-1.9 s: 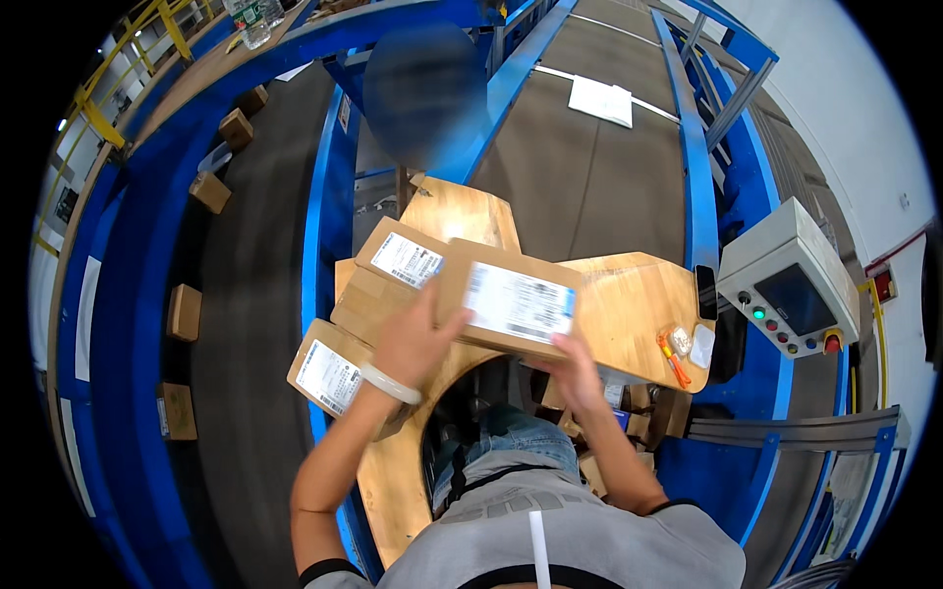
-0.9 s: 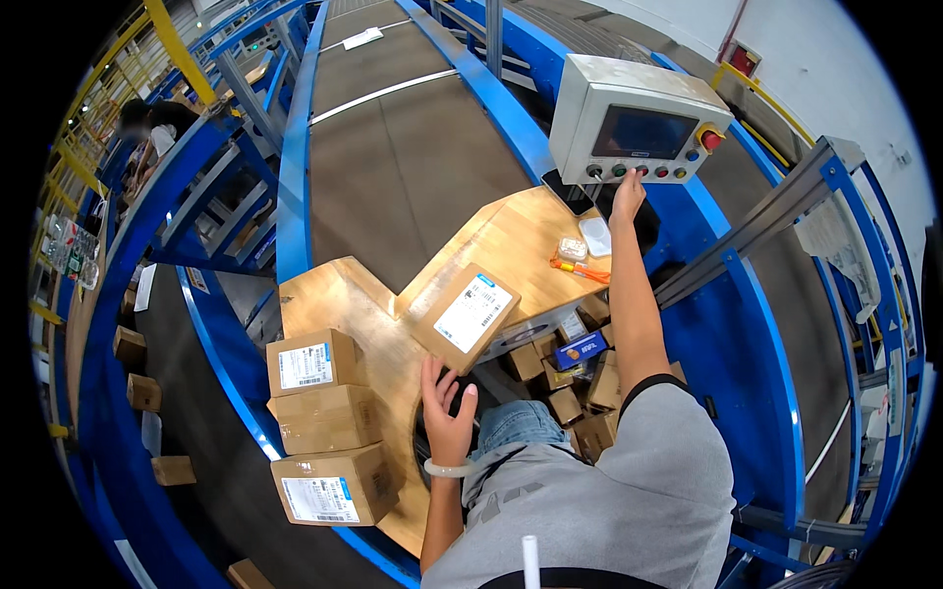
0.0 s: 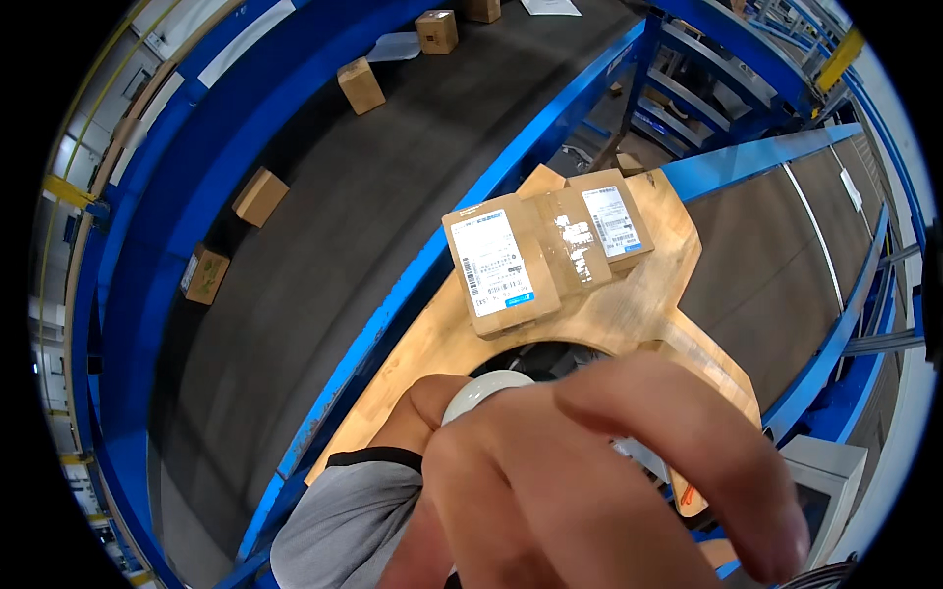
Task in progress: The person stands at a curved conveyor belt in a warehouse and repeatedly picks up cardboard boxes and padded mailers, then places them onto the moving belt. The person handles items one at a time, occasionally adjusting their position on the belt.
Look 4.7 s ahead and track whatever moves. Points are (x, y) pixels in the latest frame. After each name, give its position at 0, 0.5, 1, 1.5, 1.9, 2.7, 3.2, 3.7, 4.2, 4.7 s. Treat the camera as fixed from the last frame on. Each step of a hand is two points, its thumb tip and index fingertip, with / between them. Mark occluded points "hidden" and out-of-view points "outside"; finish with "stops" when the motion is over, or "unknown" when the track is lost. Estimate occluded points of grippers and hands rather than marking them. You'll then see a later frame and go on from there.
white padded mailer: (852, 188) (852, 188) (852, 188) (852, 188) (852, 188) (818, 355) (793, 331) (760, 335) (700, 350) (671, 357)
left hand: outside (568, 569)/(766, 527) (683, 447)/(723, 401) (618, 422)/(662, 393) (617, 417)/(661, 391) (719, 356)/(737, 308) (696, 257)/(692, 245) (607, 315)/(612, 288) (607, 358)/(613, 333) (647, 342)/(651, 305)
right hand: (758, 524)/(752, 522) (768, 554)/(758, 549) (766, 560)/(757, 557) (767, 555)/(757, 555) (749, 386)/(750, 388) (757, 398)/(761, 377) (764, 492)/(771, 507) (664, 411)/(649, 408) (752, 316)/(736, 322) (644, 406)/(676, 400)

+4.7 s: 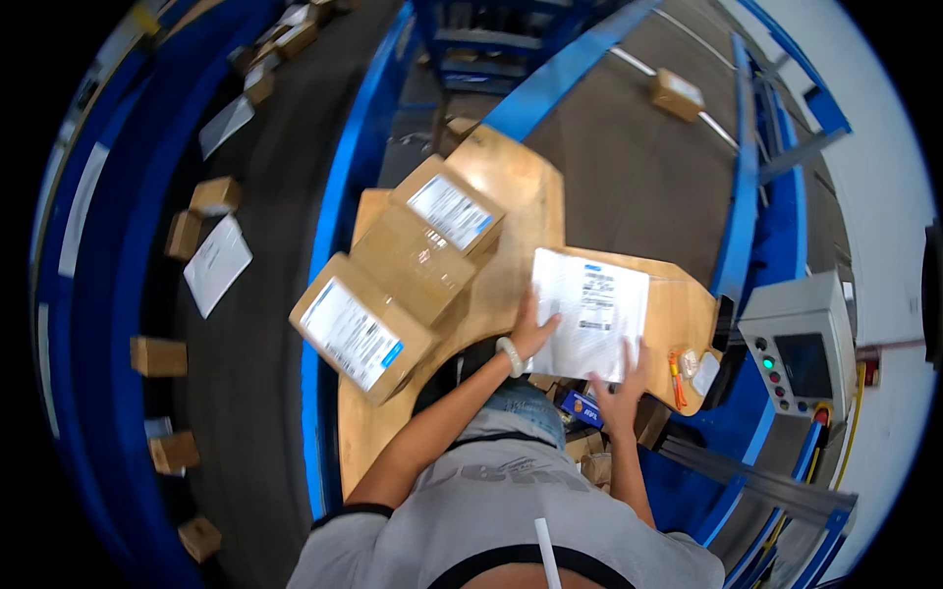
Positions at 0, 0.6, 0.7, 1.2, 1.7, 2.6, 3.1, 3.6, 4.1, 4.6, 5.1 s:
white padded mailer: (588, 315) (637, 220) (637, 220) (637, 220) (637, 220) (637, 220) (637, 220) hidden hidden hidden hidden
cardboard box with white label: (361, 327) (361, 327) (361, 327) (361, 327) (361, 327) (361, 327) (361, 327) (361, 327) (406, 156) (592, 180) (640, 199)
white padded mailer: (217, 265) (217, 265) (217, 265) (217, 265) (206, 298) (180, 281) (318, 66) (635, 234) (719, 117) stops
narrow cardboard box: (215, 196) (215, 196) (215, 196) (215, 196) (199, 224) (647, 171) (746, 19) stops
left hand: (558, 314)/(537, 280) (278, 393)/(278, 377) (268, 407)/(269, 395) (249, 360)/(259, 354) (222, 312)/(231, 312) (213, 292)/(203, 296) (252, 128)/(259, 116) (574, 229)/(574, 228) (371, 122)/(368, 120) (550, 205)/(551, 146) (563, 185)/(565, 148)
right hand: (598, 372)/(623, 345) (525, 188)/(522, 170) (444, 203)/(435, 182) (238, 228)/(247, 189) (200, 241)/(206, 196) (650, 178)/(646, 177) (682, 204)/(681, 224) (663, 290)/(644, 290) (485, 205)/(473, 213) (620, 253)/(638, 255) (637, 238)/(625, 260)

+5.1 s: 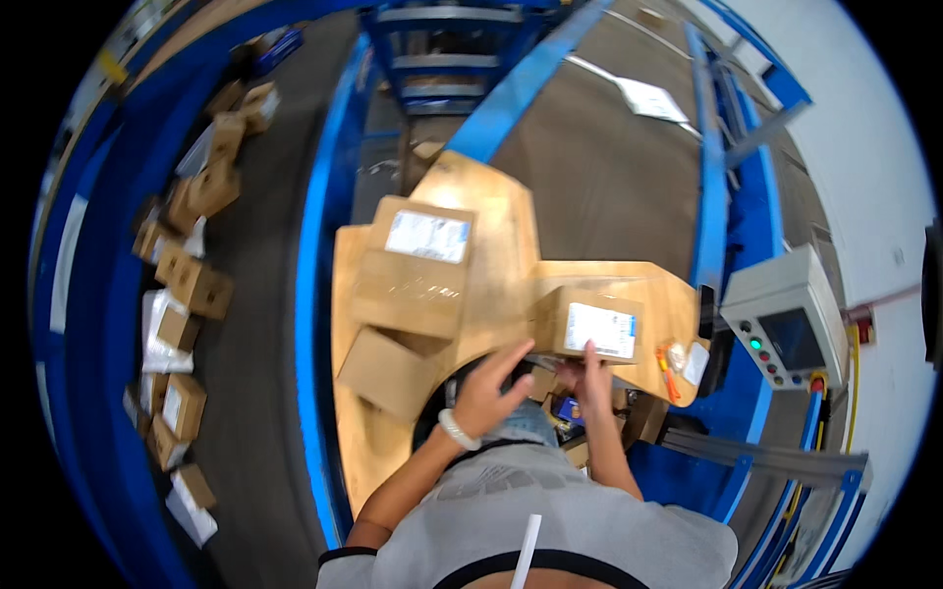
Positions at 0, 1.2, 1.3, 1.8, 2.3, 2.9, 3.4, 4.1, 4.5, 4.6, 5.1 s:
cardboard box with white label: (589, 324) (651, 60) (651, 60) (651, 60) hidden hidden hidden hidden hidden hidden hidden
small cardboard box: (386, 373) (586, 297) (594, 293) (634, 155) (634, 155) (634, 155) (634, 155) hidden hidden hidden hidden
cardboard box with logo and label: (177, 265) (177, 265) (177, 265) (177, 265) (177, 265) (175, 268) (232, 261) (444, 137) (514, 159) (519, 156) hidden
cardboard box with logo: (214, 188) (214, 188) (214, 188) (214, 188) (214, 188) (209, 201) (259, 189) (612, 68) (626, 130) (643, 139) hidden
left hand: (523, 379)/(506, 334) (554, 300)/(537, 273) (563, 295)/(546, 270) (363, 337)/(365, 333) (263, 363)/(265, 361) (191, 295)/(165, 298) (242, 296)/(216, 292) (426, 156)/(425, 159) (504, 149)/(489, 155) (492, 146)/(484, 148) (292, 178)/(276, 148)
right hand: (596, 342)/(589, 344) (597, 304)/(612, 316) (596, 295)/(609, 311) (571, 227)/(568, 233) (284, 271)/(283, 264) (227, 234)/(222, 197) (257, 220)/(267, 205) (632, 62)/(624, 70) (643, 122)/(636, 127) (651, 124)/(647, 126) (452, 67)/(446, 43)

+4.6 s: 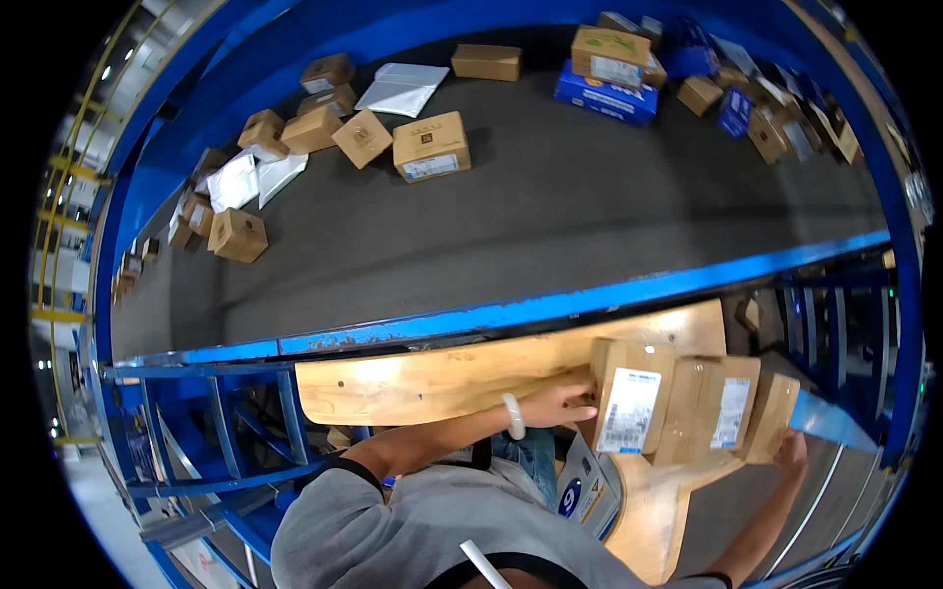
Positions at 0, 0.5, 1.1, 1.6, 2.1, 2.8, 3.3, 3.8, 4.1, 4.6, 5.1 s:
cardboard box with logo and label: (626, 395) hidden hidden (804, 387) stops
cardboard box with logo: (771, 418) hidden hidden (817, 405) (817, 405) hidden hidden hidden hidden hidden hidden
cardboard box with logo and label: (362, 138) (362, 138) (457, 153) (472, 191) (537, 184) (834, 381) (857, 433) stops
long blue printed box: (606, 96) (606, 96) (593, 92) (582, 143) (738, 185) (855, 409) (849, 424) (865, 453) stops
cardboard box with logo and label: hidden (793, 145) (793, 145) (793, 145) (793, 145) (793, 145) (793, 145) (793, 145) (778, 155) (827, 239) (874, 382)
cardboard box with white label: (766, 135) (766, 135) (766, 135) (766, 135) (766, 135) (766, 135) (766, 135) (766, 135) (766, 135) (738, 142) (751, 195)
left hand: (591, 403)/(594, 373) (406, 189)/(405, 140) (443, 194)/(439, 144) (467, 216)/(460, 174) (520, 194)/(508, 186) (873, 386)/(858, 373) (851, 387)/(837, 391) (758, 242)/(752, 241) (736, 194)/(724, 184) (735, 138)/(712, 106) (724, 194)/(730, 154)
right hand: (786, 424)/(783, 417) (664, 193)/(680, 149) (622, 110)/(636, 82) (601, 186)/(622, 141) (784, 233)/(772, 211) (856, 439)/(869, 430) (870, 431)/(873, 427) (827, 195)/(840, 183) (783, 166)/(802, 146) (849, 237)/(837, 238) (863, 397)/(881, 387)

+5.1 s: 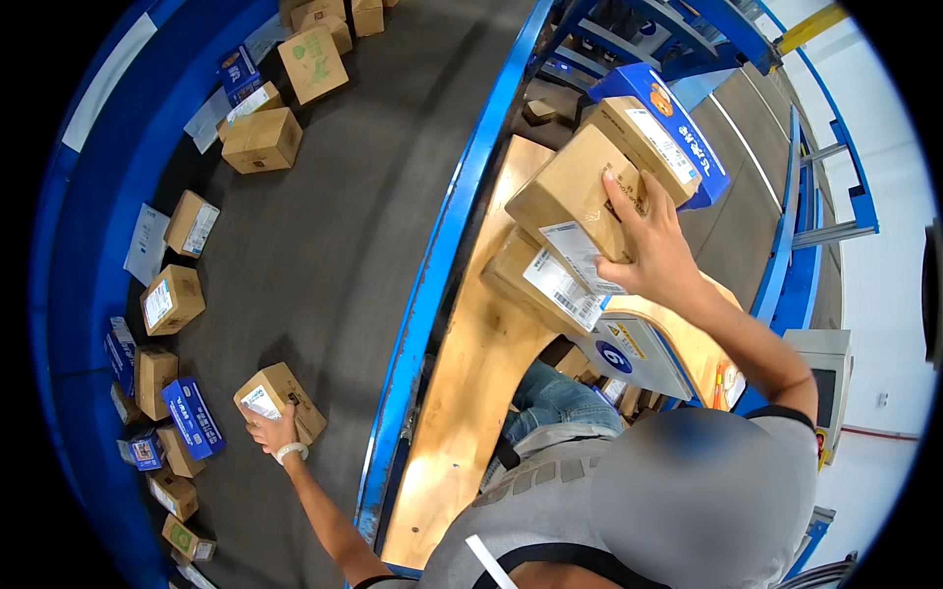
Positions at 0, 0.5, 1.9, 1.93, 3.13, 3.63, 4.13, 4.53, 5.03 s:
cardboard box with logo and label: (582, 206) (626, 216) hidden hidden hidden (688, 149) stops
cardboard box with white label: (280, 405) (359, 349) hidden hidden (589, 206) stops
taped cardboard box: (261, 140) (261, 140) (255, 170) (255, 172) (363, 235) (493, 157) (659, 174) (618, 238) (618, 238)
cardboard box with green print: (312, 65) (312, 65) (312, 65) (312, 65) (666, 91) (730, 146) (735, 144) (802, 142) (802, 142)
narrow plain cardboard box: hidden hidden (538, 33) (538, 33) (538, 33) (538, 33) (538, 33) (538, 33) (491, 40)
left hand: (289, 408)/(241, 404) (344, 421)/(312, 326) (283, 187)/(246, 217) (280, 178)/(242, 210) (360, 273)/(333, 229) (446, 204)/(474, 135) (611, 183)/(666, 160) (499, 196)/(483, 183) (440, 113)/(412, 109)
right hand: (603, 264)/(604, 184) (643, 277)/(656, 223) (361, 141)/(366, 147) (355, 135)/(365, 140) (683, 136)/(716, 95) (734, 171)/(757, 150) (745, 167)/(759, 150) (727, 96)/(727, 82) (482, 27)/(496, 12)

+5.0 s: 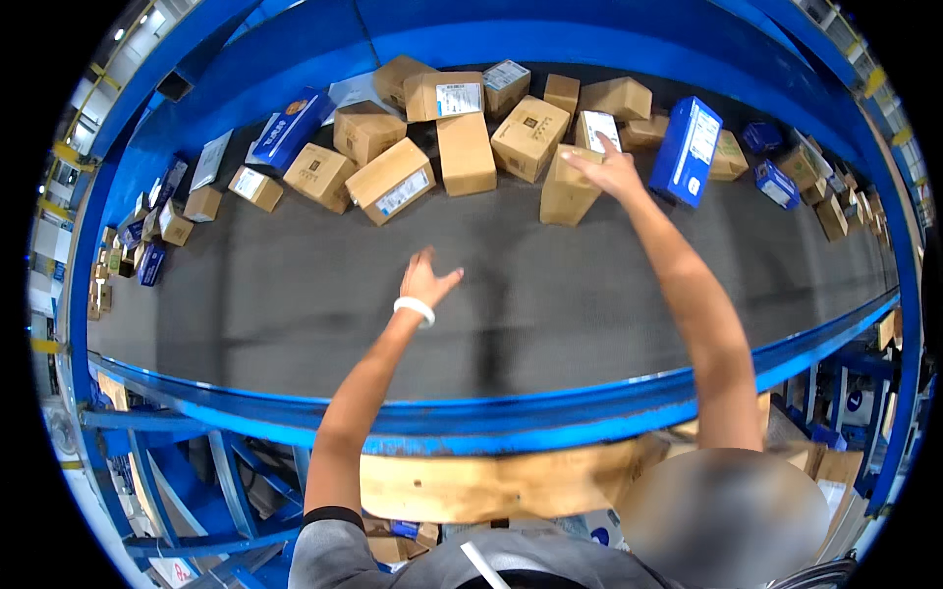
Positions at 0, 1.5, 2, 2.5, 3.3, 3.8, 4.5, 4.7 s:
narrow plain cardboard box: (570, 186) (840, 518) (866, 509) (866, 509) (866, 509) (866, 509) (866, 509) hidden
cardboard box with white label: (466, 153) (799, 395) (841, 516) stops
cardboard box with green print: (800, 166) (800, 166) (800, 166) (800, 166) (800, 166) (800, 213) (835, 312) (892, 353)
small blue printed box: (776, 184) (776, 184) (776, 184) (776, 184) (776, 184) (776, 220) (718, 304) (743, 298)
left hand: (459, 272)/(430, 246) (775, 357)/(754, 376) (805, 510)/(823, 480) (625, 351)/(611, 355) (671, 289)/(673, 271) (733, 223)/(754, 205) (640, 300)/(673, 265) (684, 290)/(688, 252)
right hand: (564, 158)/(601, 134) (801, 546)/(829, 536) (856, 538)/(860, 520) unknown

